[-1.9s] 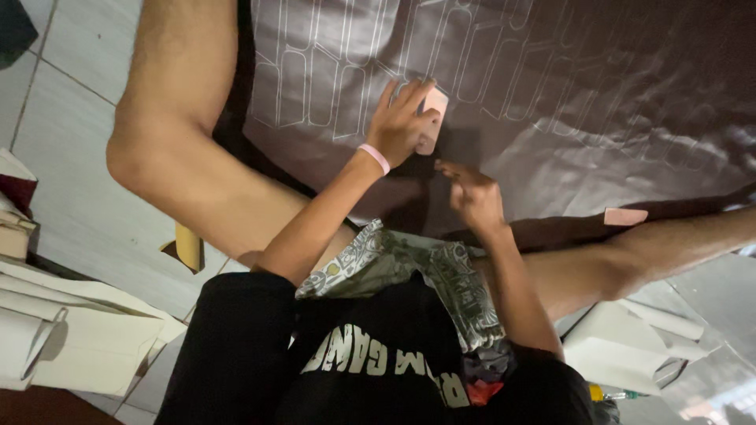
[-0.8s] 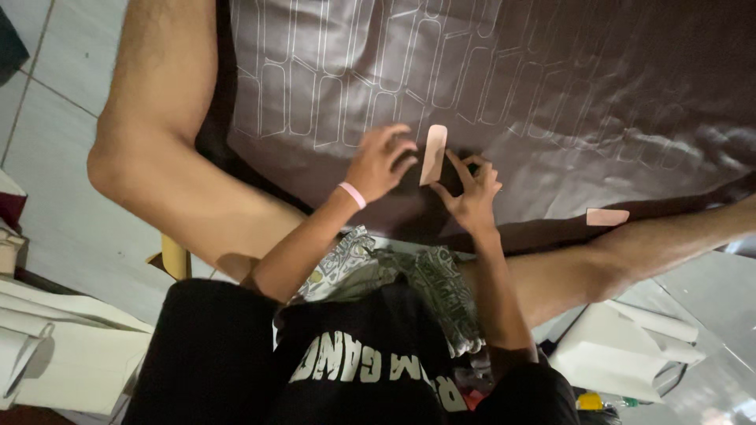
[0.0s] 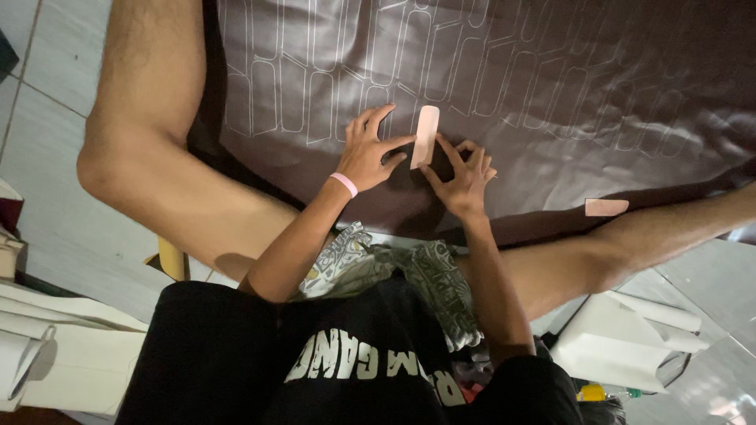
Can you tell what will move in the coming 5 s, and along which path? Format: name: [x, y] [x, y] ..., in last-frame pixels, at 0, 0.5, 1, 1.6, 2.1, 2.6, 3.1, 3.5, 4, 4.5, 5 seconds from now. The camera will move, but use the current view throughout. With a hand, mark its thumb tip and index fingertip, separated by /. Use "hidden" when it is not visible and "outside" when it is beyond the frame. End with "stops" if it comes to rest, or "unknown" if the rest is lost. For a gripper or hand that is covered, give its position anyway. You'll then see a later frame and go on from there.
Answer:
long pink template with a slanted end: [425, 136] [423, 133] [422, 132] [427, 128] [428, 130] [429, 125] [444, 108] [447, 154] [443, 143] [444, 141] [441, 137]
thin marking pen: hidden hidden hidden [426, 152] [449, 114] [428, 170] hidden hidden hidden hidden hidden
left hand: [402, 159]/[413, 142] [404, 160]/[412, 142] [408, 163]/[409, 142] [414, 159]/[431, 137] [437, 153]/[437, 133] [420, 141]/[422, 138] [438, 121]/[437, 127] [434, 173]/[436, 160] [421, 160]/[434, 144] [425, 160]/[433, 143] [438, 168]/[449, 153]
right hand: [422, 170]/[441, 138] [420, 167]/[440, 137] [420, 168]/[438, 138] [439, 162]/[424, 151] [467, 126]/[456, 117] [449, 185]/[434, 173] [497, 176]/[492, 167] [443, 187]/[462, 154] [439, 177]/[458, 144] [440, 175]/[458, 143] [459, 169]/[447, 160]

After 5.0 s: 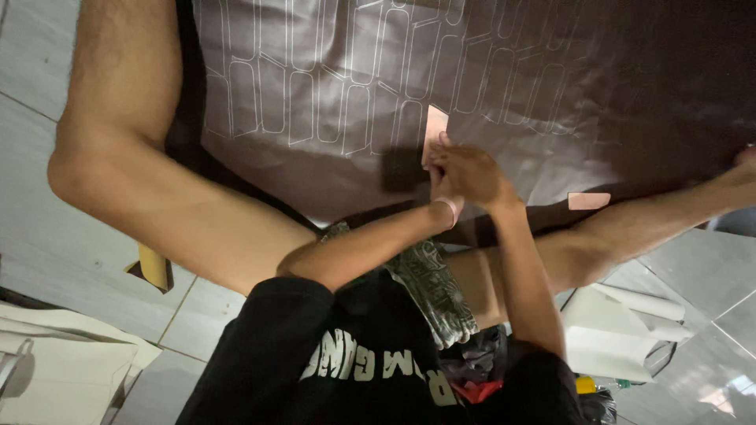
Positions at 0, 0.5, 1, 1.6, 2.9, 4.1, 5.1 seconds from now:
long pink template with a slanted end: [433, 136] [439, 139] [439, 130] [434, 129] [446, 150] [446, 148] [446, 137]
thin marking pen: hidden [449, 112] [465, 121] [442, 167] hidden hidden [450, 182]
left hand: [431, 167]/[442, 152] [437, 163]/[447, 147] [444, 157]/[448, 141] [433, 135]/[434, 134] [422, 167]/[437, 153] [438, 176]/[452, 158] [429, 159]/[443, 150]
right hand: [450, 166]/[438, 157] [459, 119]/[453, 113] [483, 134]/[474, 122] [463, 176]/[448, 163] [444, 184]/[463, 145] [459, 183]/[442, 177] [473, 191]/[458, 182]

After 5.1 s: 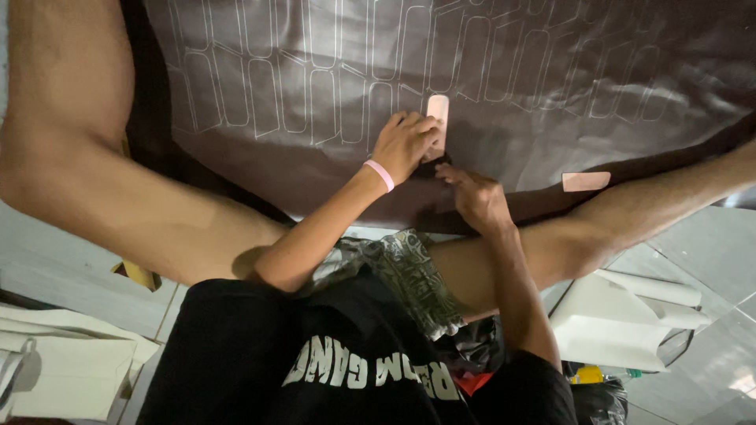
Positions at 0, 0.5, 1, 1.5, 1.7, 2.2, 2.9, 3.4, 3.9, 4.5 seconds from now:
long pink template with a slanted end: [436, 126] [428, 120] [424, 89] [403, 119] [400, 109] [401, 102] [412, 87] [415, 94] [418, 84] [410, 87]
thin marking pen: [441, 171] hidden hidden hidden hidden hidden hidden [414, 53] [436, 66] [430, 116]
left hand: [419, 150]/[433, 140] [417, 133]/[429, 83] [412, 103]/[412, 98] [375, 122]/[376, 100] [374, 120]/[387, 100] [374, 118]/[390, 98] [419, 117]/[428, 92] [413, 120]/[422, 106] [413, 102]/[420, 81] [401, 96]/[404, 75]
right hand: [464, 180]/[449, 172] [494, 172]/[482, 162] [501, 161]/[494, 161] [401, 160]/[418, 120] [399, 152]/[415, 114] [399, 145]/[417, 109] [458, 82]/[448, 75] [436, 64]/[424, 58] [457, 82]/[444, 73] [455, 136]/[435, 121]

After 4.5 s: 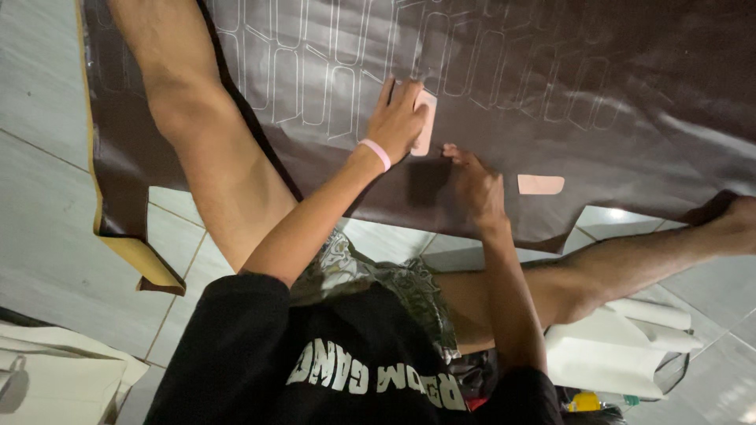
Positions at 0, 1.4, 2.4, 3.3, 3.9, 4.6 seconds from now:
long pink template with a slanted end: [424, 123] [438, 150] [442, 151] [435, 140] [434, 142] [461, 160]
thin marking pen: [445, 151] hidden [459, 128] [449, 160] [443, 180] hidden
left hand: [416, 131]/[418, 113] [424, 173]/[427, 150] [444, 184]/[450, 168] [422, 157]/[438, 145] [424, 163]/[430, 146] [455, 202]/[451, 188]
right hand: [470, 169]/[451, 156] [436, 184]/[449, 152] [478, 132]/[469, 125] [473, 175]/[464, 165] [465, 190]/[453, 179] [462, 193]/[483, 161]

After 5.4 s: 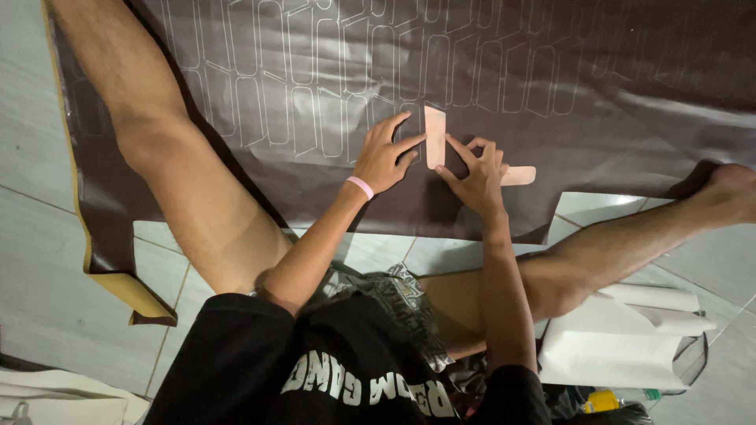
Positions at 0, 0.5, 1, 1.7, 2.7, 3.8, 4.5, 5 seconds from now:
thin marking pen: hidden hidden hidden [432, 122] [451, 168] hidden hidden hidden
left hand: [415, 156]/[425, 136] [413, 156]/[422, 138] [440, 169]/[443, 149] [435, 166]/[443, 153] [422, 148]/[425, 135] [416, 167]/[433, 153] [424, 168]/[433, 151] [457, 186]/[464, 164]
right hand: [436, 172]/[448, 140] [433, 171]/[445, 138] [486, 134]/[489, 123] [442, 125]/[435, 117] [465, 174]/[454, 166] [445, 185]/[459, 150] [443, 184]/[457, 149] [465, 155]/[467, 149]

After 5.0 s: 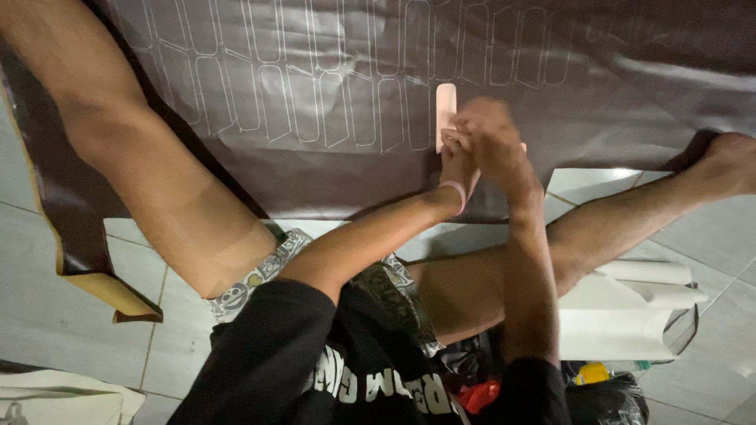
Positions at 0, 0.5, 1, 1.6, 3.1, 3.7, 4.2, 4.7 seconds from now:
thin marking pen: hidden [457, 95] [465, 149] [459, 150] hidden hidden hidden hidden
left hand: [463, 160]/[471, 136] [457, 149]/[462, 132] [426, 134]/[440, 114] [433, 137]/[439, 118] [431, 142]/[444, 121] [431, 142]/[445, 121] [458, 141]/[458, 121] [455, 142]/[458, 133]
right hand: [475, 124]/[476, 117] [473, 101]/[461, 98] [485, 157]/[469, 146] [485, 156]/[469, 149] [458, 158]/[469, 120] [457, 157]/[468, 120] [516, 110]/[527, 98] [475, 142]/[469, 137]

